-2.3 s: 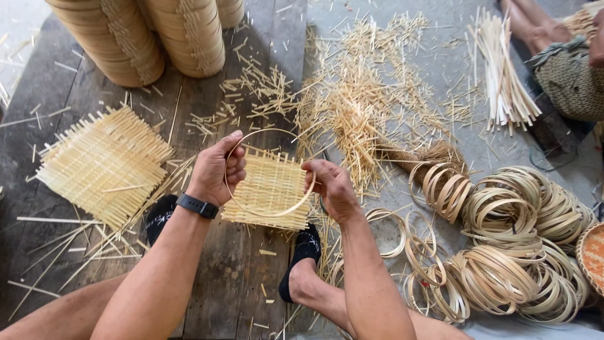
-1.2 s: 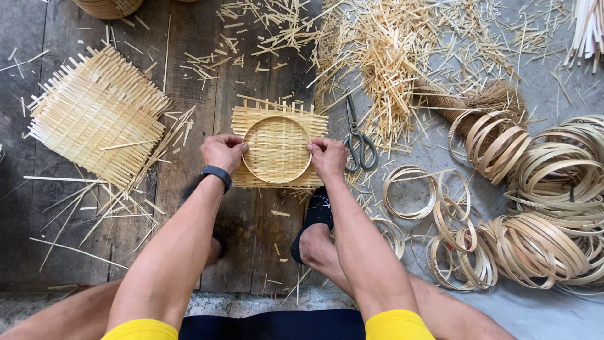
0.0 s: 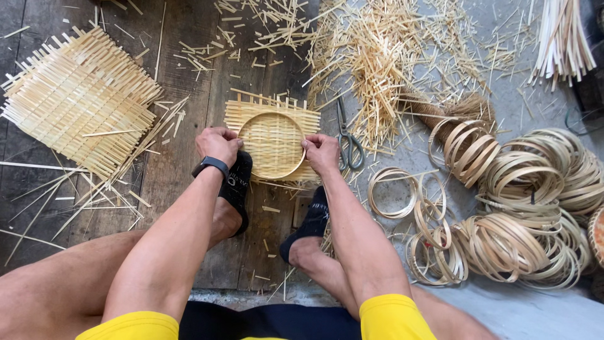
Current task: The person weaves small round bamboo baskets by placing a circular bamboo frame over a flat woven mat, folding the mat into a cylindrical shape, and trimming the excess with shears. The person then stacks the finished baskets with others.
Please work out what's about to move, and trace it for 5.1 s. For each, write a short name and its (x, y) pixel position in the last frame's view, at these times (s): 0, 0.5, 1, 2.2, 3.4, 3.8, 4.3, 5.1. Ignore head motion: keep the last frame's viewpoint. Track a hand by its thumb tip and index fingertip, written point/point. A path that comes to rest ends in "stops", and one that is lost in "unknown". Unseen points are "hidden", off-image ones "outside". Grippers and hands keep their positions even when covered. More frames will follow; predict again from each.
bamboo hoop: (272, 145) (271, 144) (284, 142) (274, 153) (278, 148) (275, 150) (282, 154) (284, 152)
woven bamboo mat: (273, 142) (273, 142) (289, 136) (274, 158) (275, 151) (272, 153) (280, 157) (281, 156)
metal shears: (347, 140) (347, 140) (347, 140) (347, 140) (350, 163) (318, 178) (325, 169) (330, 161)
left hand: (240, 140)/(235, 136) (237, 137)/(234, 131) (275, 111)/(274, 110) (270, 114)/(269, 118) (293, 165)/(265, 121) (287, 172)/(270, 122) (300, 177)/(279, 132) (295, 172)/(283, 129)
right hand: (304, 142)/(306, 139) (297, 140)/(305, 129) (262, 162)/(260, 134) (285, 118)/(286, 134) (343, 178)/(346, 175) (309, 179)/(313, 190) (327, 180)/(343, 176) (338, 169)/(351, 167)

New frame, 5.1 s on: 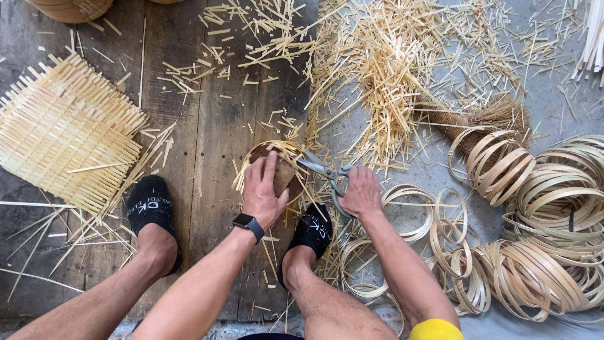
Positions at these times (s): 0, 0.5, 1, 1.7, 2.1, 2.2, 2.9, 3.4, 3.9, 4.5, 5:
bamboo hoop: (276, 174) (276, 178) (270, 180) (270, 181) (268, 178) (266, 179) (269, 181) (270, 183) (273, 185) stops
woven bamboo mat: (276, 174) (276, 178) (270, 180) (270, 181) (268, 178) (266, 179) (269, 181) (270, 183) (273, 185) stops
round wooden mold with block handle: (278, 175) (281, 178) (274, 180) (274, 183) (272, 179) (270, 179) (273, 182) (274, 187) (272, 190) (276, 189) (276, 183)
metal shears: (330, 177) (323, 173) (324, 176) (315, 171) (313, 171) (316, 171) (313, 168) (316, 169) (358, 163) stops
left hand: (289, 193)/(274, 150) (273, 197)/(284, 157) (273, 202)/(280, 154) (272, 211)/(283, 162) (282, 199)/(269, 154) (279, 201)/(268, 154) (267, 202)/(288, 165) (264, 212)/(296, 179) (276, 155)/(269, 152) (254, 158)/(249, 156) (248, 178)/(243, 173)
right hand: (339, 184)/(353, 182) (339, 181)/(348, 179) (342, 180)/(346, 178) (331, 182)/(340, 174) (333, 180)/(340, 174) (335, 175)/(341, 175) (332, 177)/(342, 171) (329, 183)/(342, 174) (327, 183)/(335, 175) (301, 194)/(302, 192) (302, 193)/(300, 192)

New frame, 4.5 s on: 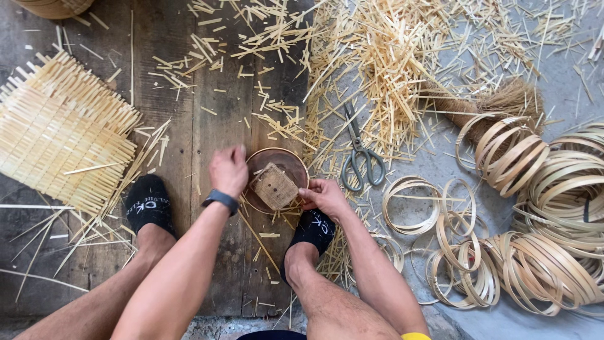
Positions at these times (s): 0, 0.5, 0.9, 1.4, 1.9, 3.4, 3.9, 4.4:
bamboo hoop: (276, 180) (275, 180) (271, 166) (277, 160) (247, 158) hidden hidden hidden
woven bamboo mat: (276, 180) (275, 180) (271, 166) (277, 160) (247, 158) hidden hidden hidden
round wooden mold with block handle: (276, 183) (275, 178) (271, 165) (290, 172) (286, 178) (324, 215) (271, 182) (292, 181)
woven bamboo mat: (60, 142) (60, 142) (60, 142) (60, 142) (60, 142) (60, 142) (60, 142) (47, 143)
left hand: (251, 153)/(246, 150) (245, 173)/(241, 168) (253, 181)/(257, 181) (273, 160)/(271, 148) (227, 125)/(235, 138) unknown
right hand: (300, 188)/(302, 186) (301, 187)/(300, 186) (292, 181)/(290, 183) (272, 185)/(291, 170) (294, 189)/(292, 169) (334, 217)/(330, 199) (275, 190)/(285, 155) (306, 196)/(305, 185)

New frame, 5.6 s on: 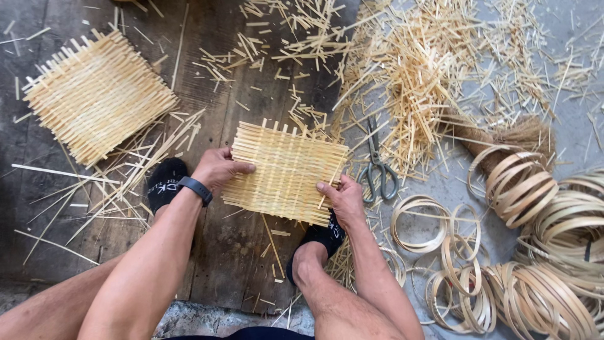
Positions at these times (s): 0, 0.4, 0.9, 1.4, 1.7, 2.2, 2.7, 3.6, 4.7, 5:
bamboo hoop: hidden hidden (432, 222) (511, 219) (424, 180) (342, 278) (323, 216) (300, 169) (297, 164) (294, 164)
left hand: (252, 168)/(248, 158) (259, 168)/(251, 158) (254, 158)/(232, 142) (220, 136)/(212, 121) (348, 165)/(372, 168) (329, 170)/(338, 211) (292, 141)/(307, 166) (262, 133)/(264, 136) (263, 154)/(262, 148) (263, 151)/(261, 144)
right hand: (317, 186)/(321, 177) (352, 181)/(349, 178) (423, 213)/(433, 219) (474, 231)/(478, 232) (475, 235)/(463, 222) (335, 228)/(340, 219) (359, 179)/(355, 168) (342, 171)/(345, 163) (331, 170)/(335, 162) (330, 170)/(333, 163)

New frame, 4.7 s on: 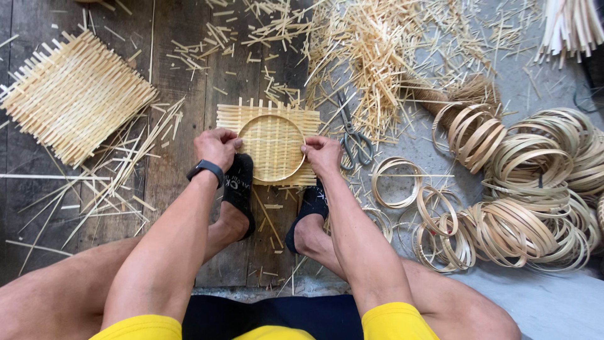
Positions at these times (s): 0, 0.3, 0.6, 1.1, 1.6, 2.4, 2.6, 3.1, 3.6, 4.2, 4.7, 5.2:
round wooden mold with block handle: hidden hidden hidden hidden hidden hidden hidden (281, 134) (260, 147) (268, 147) (260, 146) (267, 152)
metal shears: (352, 135) (352, 135) (352, 135) (352, 135) (352, 135) (352, 135) (352, 135) (370, 141) (340, 156) (308, 174) (311, 162) (329, 171)
woven bamboo mat: (268, 144) (268, 144) (268, 144) (290, 157) (299, 147) (273, 166) (274, 160) (282, 140) (261, 146) (267, 145) (259, 144) (264, 149)
bamboo hoop: (272, 147) (270, 148) (273, 150) (279, 171) (288, 162) (272, 167) (273, 161) (279, 140) (258, 149) (266, 147) (259, 146) (264, 152)
left hand: (239, 142)/(237, 136) (238, 139)/(235, 133) (241, 142)/(238, 137) (278, 134)/(280, 132) (283, 132)/(287, 126) (277, 121)/(276, 127) (279, 122)/(273, 119) (276, 173)/(280, 158) (277, 164)/(255, 120) (273, 170)/(268, 123) (282, 165)/(267, 124) (285, 164)/(248, 130)
right hand: (304, 149)/(307, 142) (303, 150)/(305, 144) (304, 151)/(308, 145) (259, 181)/(258, 144) (264, 185)/(265, 149) (282, 121)/(282, 135) (288, 116)/(292, 118) (385, 161)/(389, 162) (337, 178)/(346, 169) (299, 177)/(305, 193) (321, 168)/(328, 170) (328, 178)/(344, 171)

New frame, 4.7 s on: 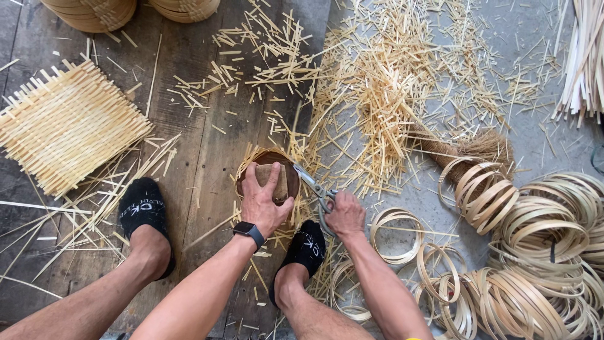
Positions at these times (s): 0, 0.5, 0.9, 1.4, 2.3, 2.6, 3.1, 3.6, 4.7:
round wooden mold with block handle: (269, 180) (275, 187) (276, 190) (275, 190) (273, 195) (269, 191) (269, 196) (261, 194) (265, 200)
metal shears: (321, 192) (339, 205) (328, 199) (321, 189) (316, 186) (319, 188) (316, 192) (317, 189) (354, 177)
woven bamboo mat: (267, 180) (272, 187) (273, 190) (273, 190) (271, 195) (269, 191) (269, 196) (259, 194) (265, 200)
bamboo hoop: (267, 180) (272, 187) (273, 190) (273, 190) (271, 195) (269, 191) (269, 196) (259, 194) (265, 200)
left hand: (290, 200)/(278, 160) (292, 201)/(257, 163) (283, 208)/(272, 165) (271, 213)/(285, 171) (277, 222)/(293, 195) (292, 207)/(263, 168) (278, 217)/(281, 177) (272, 219)/(280, 184) (259, 169)/(251, 167)
right hand: (330, 201)/(337, 203) (337, 214)/(354, 208) (336, 205)/(342, 207) (328, 202)/(343, 196) (328, 199)/(343, 198) (325, 200)/(341, 192) (328, 200)/(340, 197) (329, 195)/(336, 194) (340, 201)/(361, 189)

